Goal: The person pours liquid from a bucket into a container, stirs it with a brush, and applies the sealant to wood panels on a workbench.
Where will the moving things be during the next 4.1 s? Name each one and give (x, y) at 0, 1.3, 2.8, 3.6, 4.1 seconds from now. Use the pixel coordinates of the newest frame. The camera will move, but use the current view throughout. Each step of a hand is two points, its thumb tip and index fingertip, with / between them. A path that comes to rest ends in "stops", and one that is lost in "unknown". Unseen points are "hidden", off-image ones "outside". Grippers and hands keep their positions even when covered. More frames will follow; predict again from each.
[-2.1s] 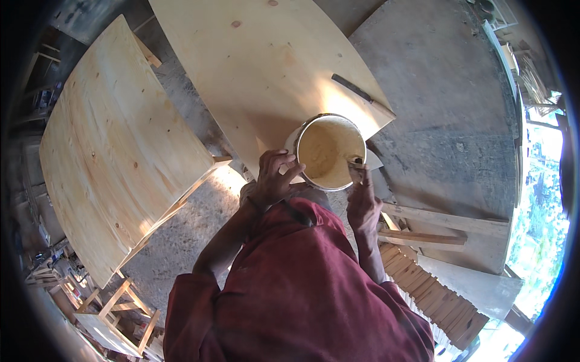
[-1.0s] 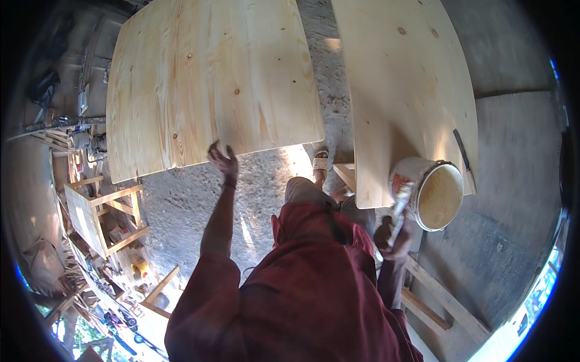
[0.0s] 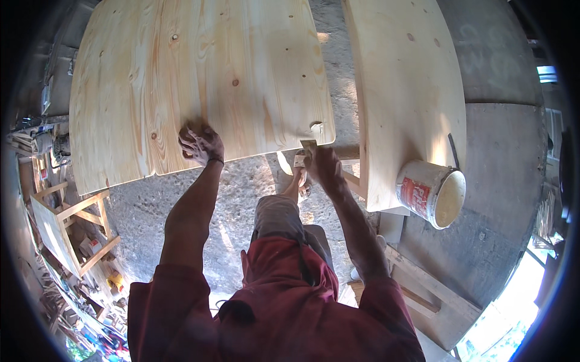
putty knife with pale handle: (310, 149) (329, 139) (286, 163) (243, 188) hidden
left hand: (206, 128)/(185, 124) (208, 128)/(189, 120) (211, 125)/(190, 121) (186, 206)/(172, 201) (215, 224)/(216, 226)
right hand: (311, 152)/(314, 138) (329, 150)/(330, 139) (286, 172)/(291, 165) (252, 198)/(247, 190) (217, 207)/(219, 192)

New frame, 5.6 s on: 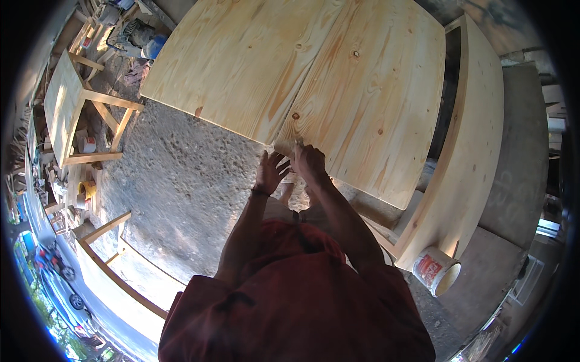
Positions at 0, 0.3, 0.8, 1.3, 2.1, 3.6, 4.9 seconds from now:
putty knife with pale handle: (298, 145) (325, 145) (316, 148) (302, 126) (313, 96) (359, 60) (331, 149)
left hand: (265, 152)/(282, 150) (260, 157)/(267, 151) (274, 86)/(259, 75) (275, 95)/(263, 80) (276, 97)/(263, 80) (264, 99)/(258, 86) (268, 99)/(254, 83)
right hand: (294, 158)/(300, 151) (325, 156)/(328, 145) (323, 159)/(323, 148) (312, 140)/(309, 129) (313, 109)/(316, 104) (356, 66)/(360, 66) (345, 149)/(333, 151)

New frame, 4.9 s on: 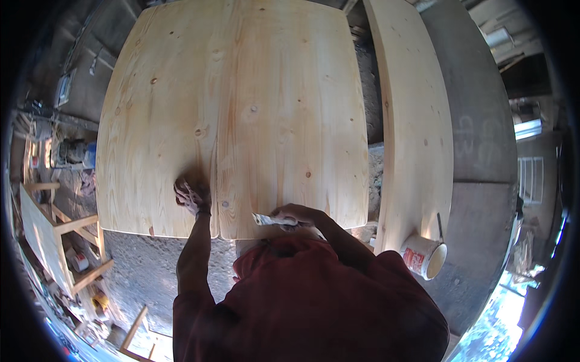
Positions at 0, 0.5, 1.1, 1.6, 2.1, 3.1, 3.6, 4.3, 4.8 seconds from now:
putty knife with pale handle: (266, 220) (335, 227) (314, 174) (297, 152) (295, 136) (330, 79) (324, 83) (321, 88) (328, 97)
left hand: (200, 186)/(181, 178) (194, 186)/(180, 176) (269, 176)/(260, 159) (275, 178)/(270, 159) (275, 175)/(270, 158) (276, 162)/(269, 142) stops
right hand: (277, 216)/(269, 220) (343, 230)/(338, 232) (319, 182)/(316, 172) (305, 161)/(303, 154) (295, 146)/(297, 139) (329, 86)/(331, 84) (324, 91)/(326, 92) (324, 90)/(325, 90) (328, 106)/(329, 102)

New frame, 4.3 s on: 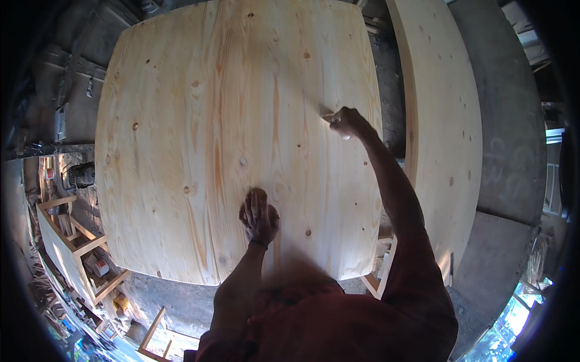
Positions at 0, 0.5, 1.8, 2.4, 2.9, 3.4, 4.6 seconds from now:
putty knife with pale handle: (331, 119) (340, 131) (370, 138) (301, 126) (221, 122) (230, 134) (232, 114)
right hand: (335, 122)/(337, 120) (339, 143)/(342, 136) (367, 135)/(371, 136) (299, 136)/(304, 130) (221, 136)/(229, 132) (232, 147)/(239, 139) (232, 128)/(236, 120)

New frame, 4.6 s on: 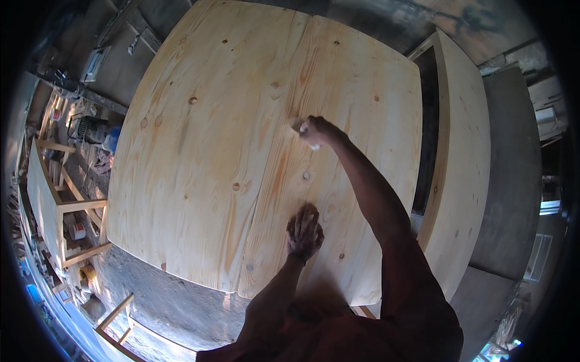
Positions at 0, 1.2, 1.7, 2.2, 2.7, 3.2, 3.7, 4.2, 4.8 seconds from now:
putty knife with pale handle: (302, 129) (343, 111) (339, 123) (369, 113) (372, 108) (359, 151) (419, 298) (446, 351) (439, 347)
left hand: (318, 231)/(317, 214) (316, 234)/(314, 215) (315, 233)/(314, 217) (314, 234)/(313, 217) (314, 236)/(312, 217) (312, 231)/(310, 214) (312, 222)/(309, 204) (284, 256)/(277, 240) (252, 319)/(244, 312)
right hand: (300, 141)/(302, 135) (346, 115)/(349, 118) (347, 123)/(348, 119) (367, 122)/(369, 120) (373, 106)/(375, 109) (363, 163)/(360, 157) (416, 314)/(413, 304) (440, 358)/(438, 353) (423, 342)/(425, 340)

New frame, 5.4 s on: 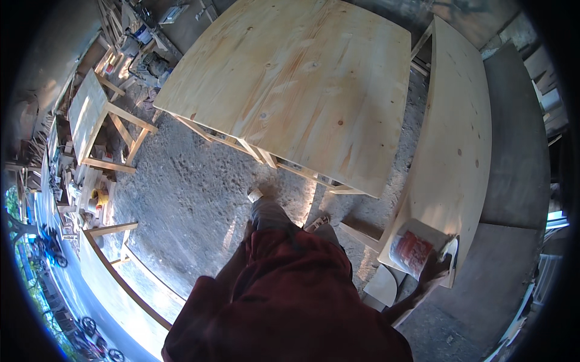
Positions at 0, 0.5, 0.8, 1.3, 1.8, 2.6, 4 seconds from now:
white bucket with red label: (421, 252) (346, 154) (336, 110) stops
putty knife with pale handle: (450, 246) (373, 139) (335, 113) (321, 172) (316, 170) (330, 184) hidden
left hand: (268, 220)/(263, 220) (218, 222)/(220, 223) (206, 222)/(209, 225) (223, 212)/(222, 207) (213, 193)/(215, 193) (192, 163)/(196, 167) (181, 124)/(186, 128)
right hand: (435, 251)/(445, 248) (364, 147)/(374, 140) (333, 123)/(343, 115) (316, 179)/(324, 173) (310, 181)/(319, 166) (327, 175)/(328, 178) (332, 130)/(335, 129)

